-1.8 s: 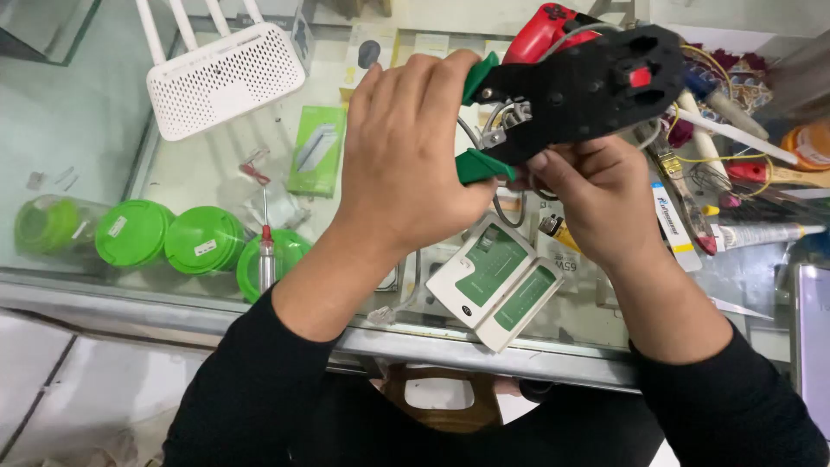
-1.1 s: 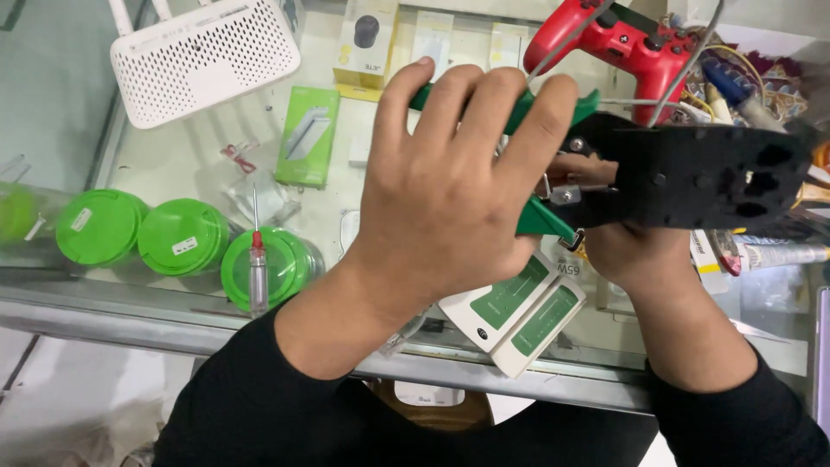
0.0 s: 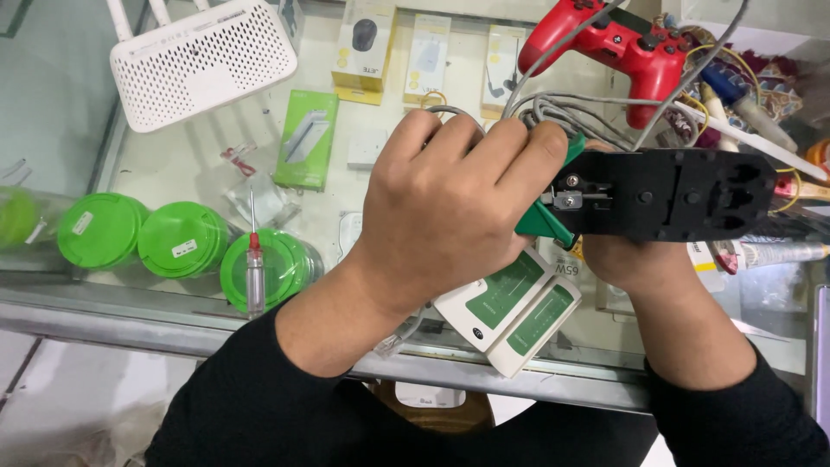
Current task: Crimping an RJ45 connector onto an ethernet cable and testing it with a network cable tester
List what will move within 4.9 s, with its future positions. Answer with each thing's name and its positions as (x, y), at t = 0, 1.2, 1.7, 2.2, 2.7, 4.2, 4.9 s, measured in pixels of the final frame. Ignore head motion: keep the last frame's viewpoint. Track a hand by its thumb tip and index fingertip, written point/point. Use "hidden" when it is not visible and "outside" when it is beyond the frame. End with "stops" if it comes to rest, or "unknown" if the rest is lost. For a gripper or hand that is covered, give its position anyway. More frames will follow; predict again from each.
black crimping tool with green handles: (597, 192) (590, 180) (355, 79) (312, 172) (332, 166) stops
grey ethernet cable with clear plugs: (558, 114) (559, 112) (563, 135) (567, 142) (570, 155) (604, 119) (631, 132)
left hand: (546, 142)/(539, 129) (486, 181)/(517, 151) (386, 146)/(305, 74) (342, 215)/(275, 153) (336, 191)/(336, 176) (575, 101)/(595, 66) (597, 114)/(621, 89)
right hand: (583, 187)/(580, 199) (576, 185)/(574, 190) (582, 152)/(561, 137) (588, 148)/(572, 139) (646, 118)/(619, 124) (598, 150)/(581, 172) (608, 160)/(590, 164)

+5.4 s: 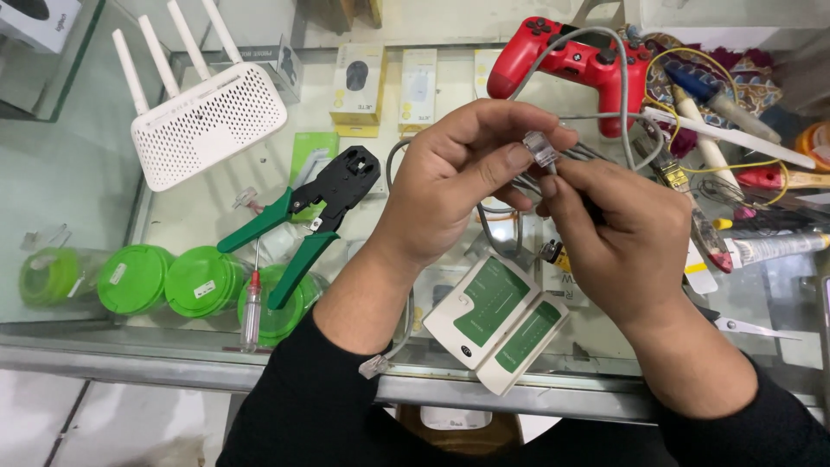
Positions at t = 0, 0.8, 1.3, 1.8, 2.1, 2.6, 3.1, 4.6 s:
left hand: (528, 148)/(549, 126) (534, 151)/(545, 119) (535, 164)/(557, 137) (535, 171)/(551, 142) (538, 169)/(554, 146) (536, 168)/(554, 149) (540, 169)/(555, 143) (536, 150)/(559, 146)
right hand: (556, 175)/(544, 180) (574, 179)/(563, 167) (563, 180)/(562, 176) (566, 180)/(567, 167) (569, 177)/(565, 168) (569, 177)/(564, 167) (570, 173)/(568, 165) (577, 164)/(572, 161)

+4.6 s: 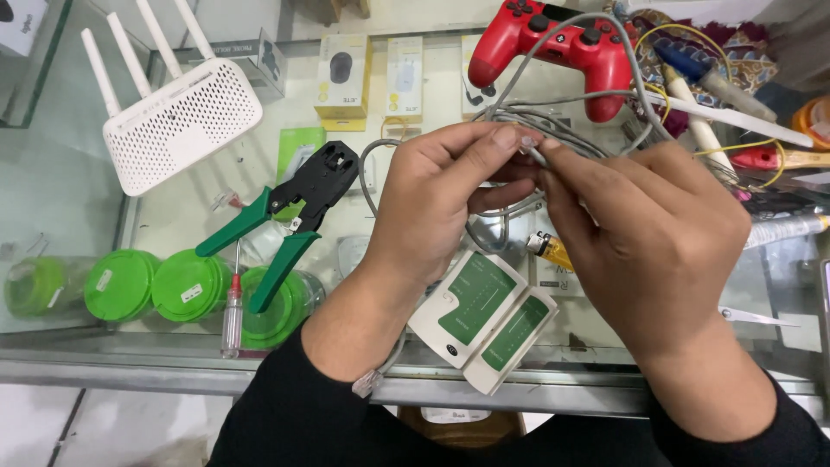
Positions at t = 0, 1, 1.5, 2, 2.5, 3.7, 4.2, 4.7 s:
grey ethernet cable with clear plugs: (545, 130) (530, 125) (542, 124) (540, 128) (532, 115) (573, 192) (550, 146) (562, 135)
left hand: (510, 137)/(536, 132) (513, 139)/(538, 140) (529, 151)/(543, 155) (534, 191)/(567, 184) (509, 185)/(560, 181) (522, 107)/(552, 116) (554, 190)/(580, 194) (576, 208)/(582, 195)
right hand: (555, 151)/(549, 148) (561, 142)/(531, 145) (540, 163)/(555, 175) (578, 216)/(613, 200) (545, 209)/(531, 235) (591, 200)/(659, 150) (613, 183)/(620, 146) (594, 225)/(618, 184)

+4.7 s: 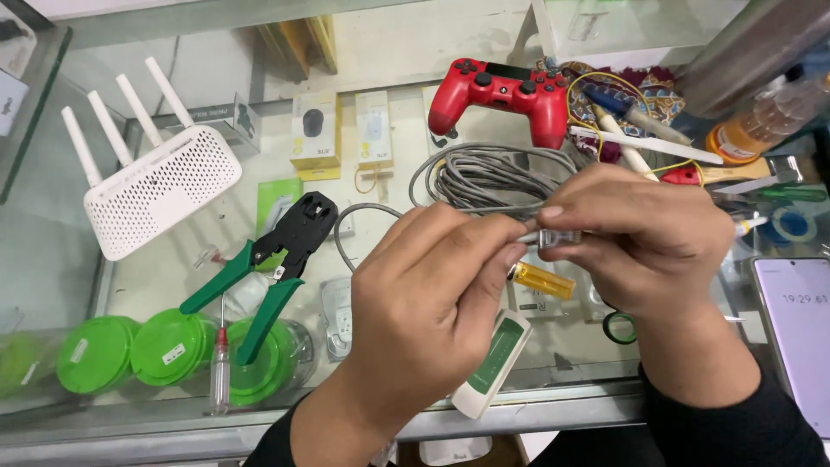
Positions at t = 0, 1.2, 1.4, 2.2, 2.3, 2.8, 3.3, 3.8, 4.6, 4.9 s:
grey ethernet cable with clear plugs: (499, 182) (503, 178) (492, 183) (500, 178) (501, 176) (506, 177) (499, 176) (476, 188) stops
left hand: (514, 241)/(518, 230) (508, 237)/(507, 230) (505, 244)/(503, 238) (503, 231)/(504, 226) (502, 233)/(502, 233) (509, 241)/(508, 233) (491, 224)/(522, 241) (529, 254)/(522, 260) (527, 252)/(520, 250) (523, 255)/(529, 254)
right hand: (541, 251)/(554, 215) (605, 195)/(555, 179) (527, 253)/(540, 205) (547, 206)/(528, 216) (554, 215)/(539, 224) (560, 224)/(548, 239) (558, 190)/(537, 183) (572, 209)/(557, 189) (570, 219)/(556, 178) (581, 229)/(570, 199)

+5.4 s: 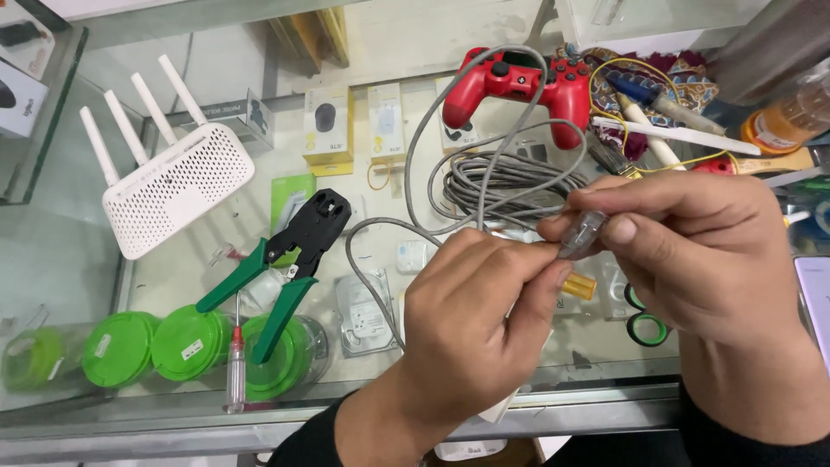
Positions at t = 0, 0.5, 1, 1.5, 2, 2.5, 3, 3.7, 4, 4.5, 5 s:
left hand: (560, 266)/(560, 262) (558, 264)/(559, 259) (558, 263)/(558, 263) (556, 265)/(555, 266) (553, 266)/(552, 267) (553, 265)/(554, 264) (563, 275)/(559, 267) (558, 269)/(553, 266) (560, 269)/(555, 265) (565, 282)/(556, 256) (563, 276)/(554, 263)
right hand: (610, 231)/(586, 197) (607, 225)/(576, 195) (609, 232)/(586, 195) (607, 225)/(580, 195) (607, 225)/(579, 198) (609, 230)/(590, 205) (617, 234)/(588, 215) (612, 234)/(588, 217) (610, 232)/(587, 211) (622, 235)/(594, 219) (621, 237)/(594, 220)

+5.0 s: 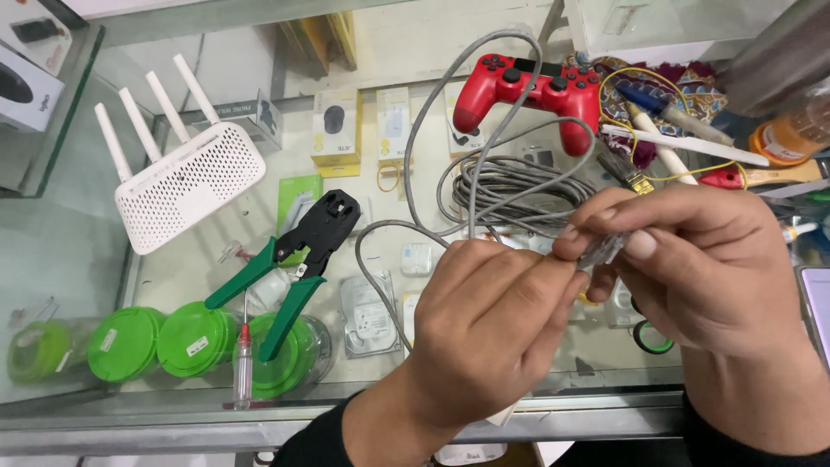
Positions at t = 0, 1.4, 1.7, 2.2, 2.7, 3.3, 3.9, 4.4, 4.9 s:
black crimping tool with green handles: (301, 249) (301, 249) (301, 249) (301, 249) (301, 249) (299, 256) (334, 182) (437, 164) (379, 160)
grey ethernet cable with clear plugs: (514, 189) (516, 190) (509, 188) (502, 183) (548, 218) (491, 230) (483, 245) (555, 212) (504, 181)
left hand: (578, 279)/(570, 266) (535, 240)/(544, 236) (524, 232)/(535, 224) (513, 226)/(530, 217) (515, 266)/(517, 245) (310, 325)/(244, 250) (357, 282)/(308, 201) (476, 251)/(492, 203) (383, 233)/(452, 212)
right hand: (634, 242)/(608, 226) (588, 208)/(590, 189) (565, 206)/(571, 193) (553, 201)/(557, 199) (491, 272)/(477, 254) (468, 286)/(498, 298) (522, 294)/(514, 304) (552, 256)/(533, 273) (561, 208)/(514, 196)

